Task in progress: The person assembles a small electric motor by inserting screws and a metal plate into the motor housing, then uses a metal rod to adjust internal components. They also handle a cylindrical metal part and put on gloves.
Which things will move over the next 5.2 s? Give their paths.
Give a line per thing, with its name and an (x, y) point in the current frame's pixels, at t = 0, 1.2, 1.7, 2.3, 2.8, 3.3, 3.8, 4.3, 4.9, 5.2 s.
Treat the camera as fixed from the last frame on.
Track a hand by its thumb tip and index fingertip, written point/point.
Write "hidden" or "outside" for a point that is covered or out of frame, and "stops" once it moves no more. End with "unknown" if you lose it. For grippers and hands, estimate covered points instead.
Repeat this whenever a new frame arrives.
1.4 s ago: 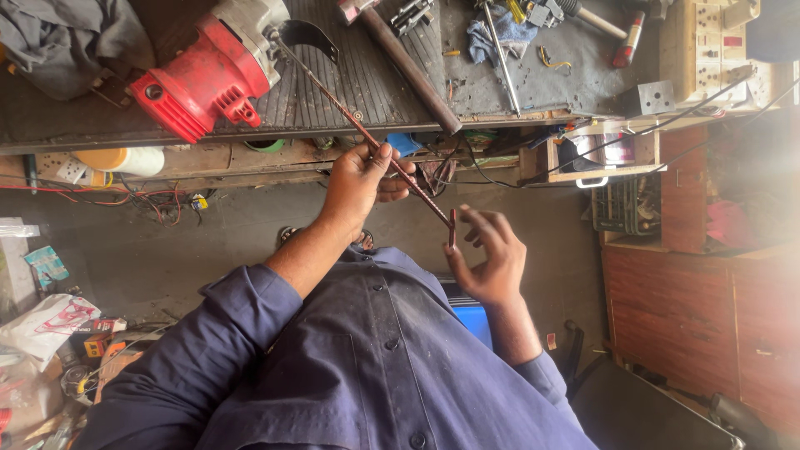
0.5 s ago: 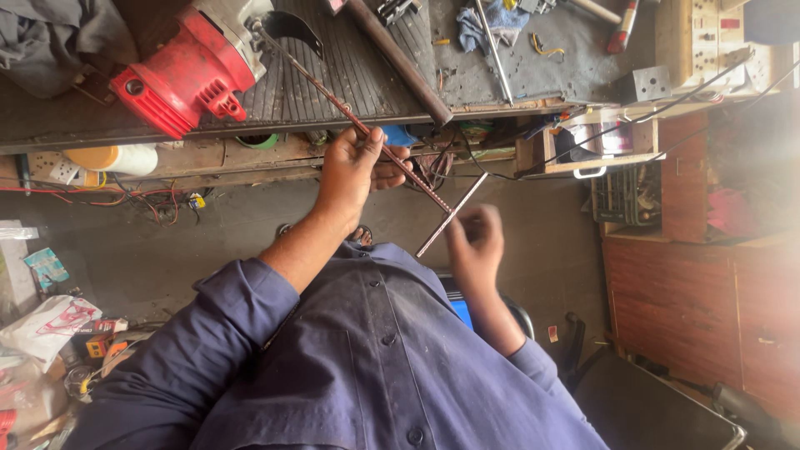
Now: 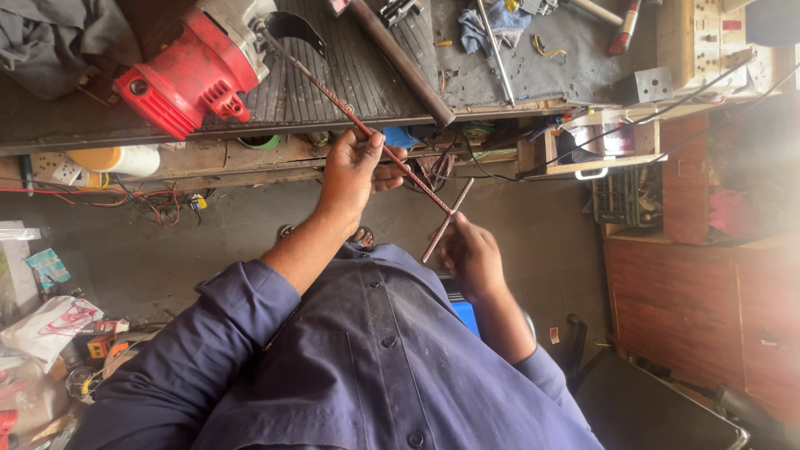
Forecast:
T-handle rebar wrench: (372, 135) (373, 139) (367, 148) (358, 143) (360, 145) (367, 148) (365, 154) (364, 151) stops
left hand: (382, 128)/(385, 133) (379, 127)/(383, 133) (372, 134)/(380, 133) (353, 116)/(363, 116) (349, 120)/(365, 116) (389, 145)/(398, 137) (379, 144)/(390, 152) (380, 135)/(390, 147) stops
right hand: (457, 217)/(442, 228) (459, 204)/(441, 216) (451, 216)/(429, 218) (431, 220)/(421, 213) (433, 222)/(428, 210) (448, 230)/(461, 207) (449, 225)/(449, 230) (449, 219)/(440, 238) (459, 233)/(461, 233) (451, 225)/(447, 235)

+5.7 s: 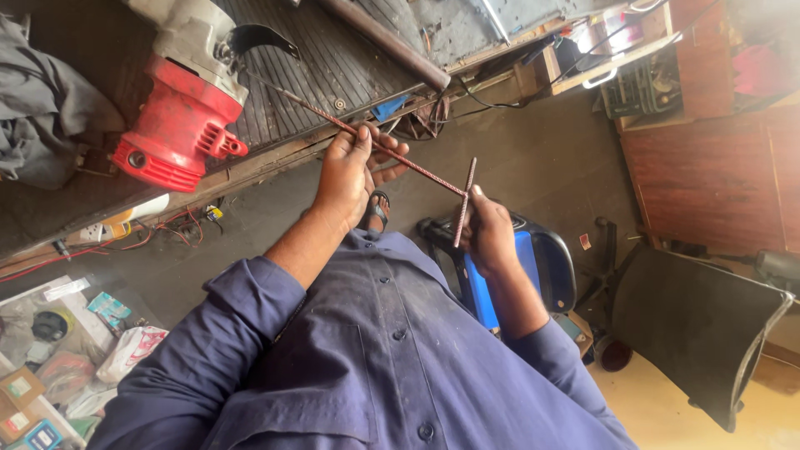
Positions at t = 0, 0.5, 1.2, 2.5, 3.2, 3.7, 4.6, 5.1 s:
T-handle rebar wrench: (359, 134) (360, 132) (357, 134) (361, 150) (368, 143) (371, 140) (365, 133) (366, 133)
left hand: (368, 115)/(382, 123) (367, 114)/(381, 121) (367, 115)/(381, 122) (380, 167)/(380, 153) (383, 159)/(372, 143) (386, 150)/(372, 135) (379, 143)/(367, 132) (378, 142)/(367, 134)
right hand: (470, 189)/(464, 201) (468, 192)/(468, 198) (465, 171)/(456, 194) (476, 203)/(456, 225) (479, 192)/(484, 192) (480, 196)/(484, 194) (476, 187)/(486, 172) (471, 189)/(481, 180)

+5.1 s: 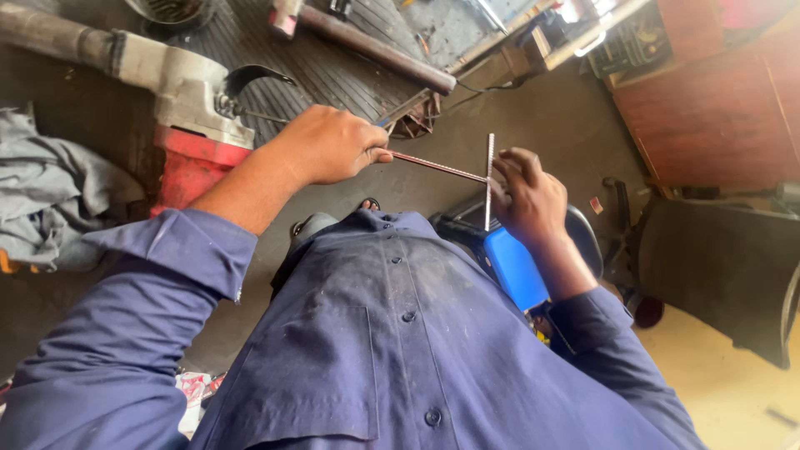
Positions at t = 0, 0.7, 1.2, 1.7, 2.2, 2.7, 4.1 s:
right hand: (488, 182)/(495, 171) (486, 183)/(490, 163) (494, 166)/(502, 142) (494, 163)/(494, 176) (489, 163)/(487, 179) (488, 162)/(492, 171) (460, 157)/(471, 183)

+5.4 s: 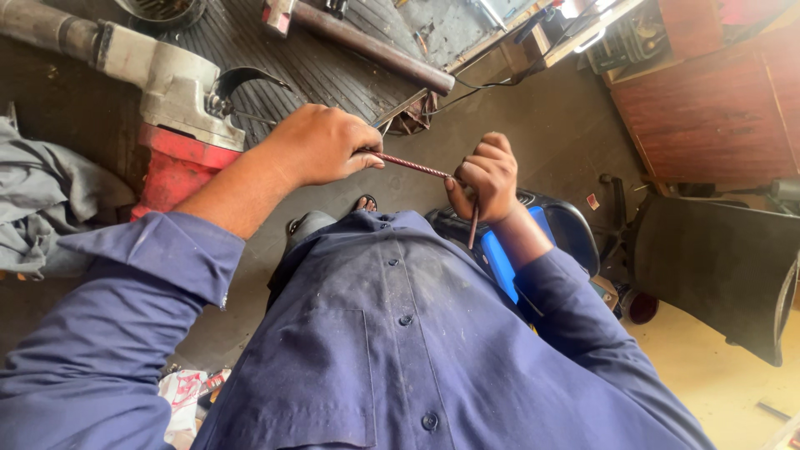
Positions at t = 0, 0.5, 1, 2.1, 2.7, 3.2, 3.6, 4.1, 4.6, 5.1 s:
left hand: (383, 169)/(371, 153) (382, 178)/(367, 162) (366, 167)/(369, 157) (343, 149)/(355, 146) (305, 150)/(305, 121) (235, 157)/(142, 87) (235, 153)/(163, 85) (232, 154)/(162, 84) (235, 152)/(165, 83) (238, 150)/(170, 83)
right hand: (449, 181)/(468, 185) (453, 177)/(466, 205) (466, 190)/(470, 216) (446, 188)/(456, 186) (453, 172)/(453, 166) (455, 178)/(459, 174) (480, 158)/(447, 167) (459, 189)/(526, 121) (465, 188)/(501, 161) (457, 201)/(463, 185)

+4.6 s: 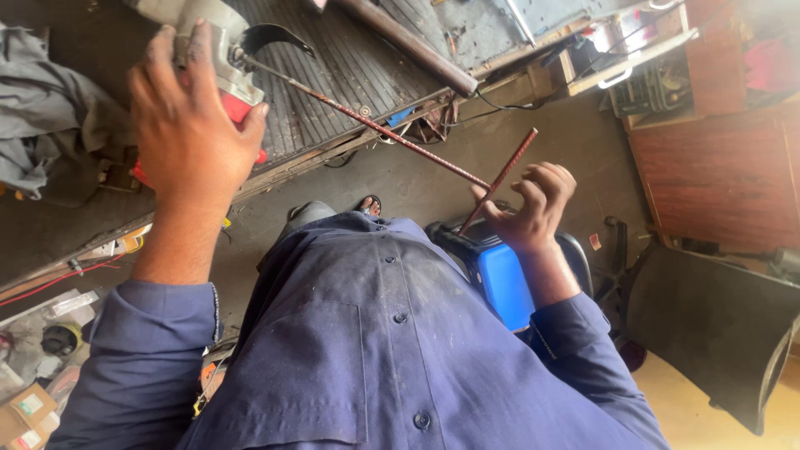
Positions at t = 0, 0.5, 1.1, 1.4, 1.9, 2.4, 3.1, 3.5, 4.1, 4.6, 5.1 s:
T-handle rebar wrench: (371, 124) (371, 133) (373, 137) (388, 149) outside outside stops
red and grey power tool body: (212, 84) (210, 86) (209, 81) (209, 84) (208, 76) (216, 76) (249, 84) (296, 54) (370, 10) (379, 16) (382, 18)
left hand: (254, 117)/(200, 35) (258, 116)/(205, 36) (257, 114)/(206, 33) (257, 115)/(204, 34) (271, 116)/(213, 30) (284, 127)/(227, 45) (259, 175)/(213, 102) (288, 131)/(278, 85) outside outside outside
right hand: (471, 194)/(510, 172) (460, 204)/(469, 190) (477, 179)/(450, 217) (484, 192)/(468, 214) (532, 85)/(519, 99) outside outside outside (410, 33)/outside (407, 73)/(427, 1) (414, 102)/(442, 40)

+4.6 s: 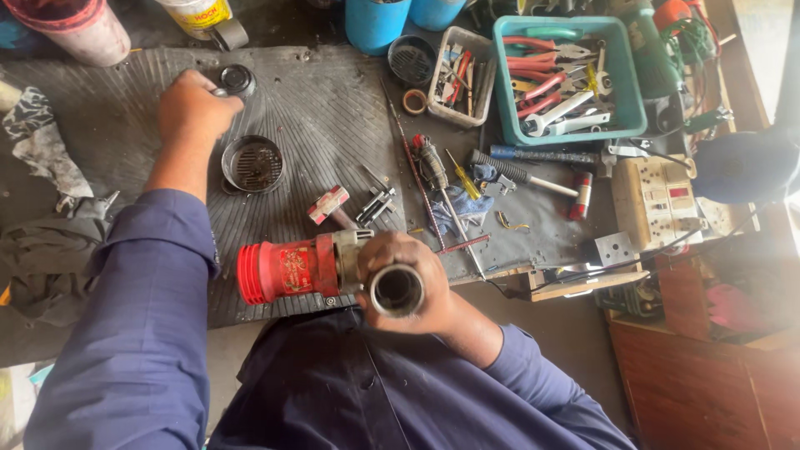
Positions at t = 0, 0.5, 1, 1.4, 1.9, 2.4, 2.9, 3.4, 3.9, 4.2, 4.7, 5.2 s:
small steel cylindrical piston: (219, 94) (218, 102) (308, 241) (390, 336) (396, 321) (397, 318) (391, 310) hidden hidden hidden hidden hidden
left hand: (250, 89)/(218, 80) (244, 88)/(216, 70) (297, 259)/(276, 228) (396, 362)/(391, 347) (393, 349)/(394, 330) (395, 348)/(395, 327) (412, 342)/(397, 314) (408, 340)/(379, 309) (400, 343)/(394, 310) (408, 338)/(390, 297) (405, 334)/(386, 290) (403, 332)/(386, 301)
right hand: (357, 297)/(375, 266) (354, 324)/(376, 298) (351, 326)/(372, 296) (359, 340)/(371, 294) (358, 339)/(373, 283) (360, 333)/(368, 288) (359, 315)/(371, 272) (356, 313)/(375, 274) (359, 319)/(369, 287) (356, 310)/(364, 276) (364, 310)/(376, 275) (374, 307)/(377, 272)

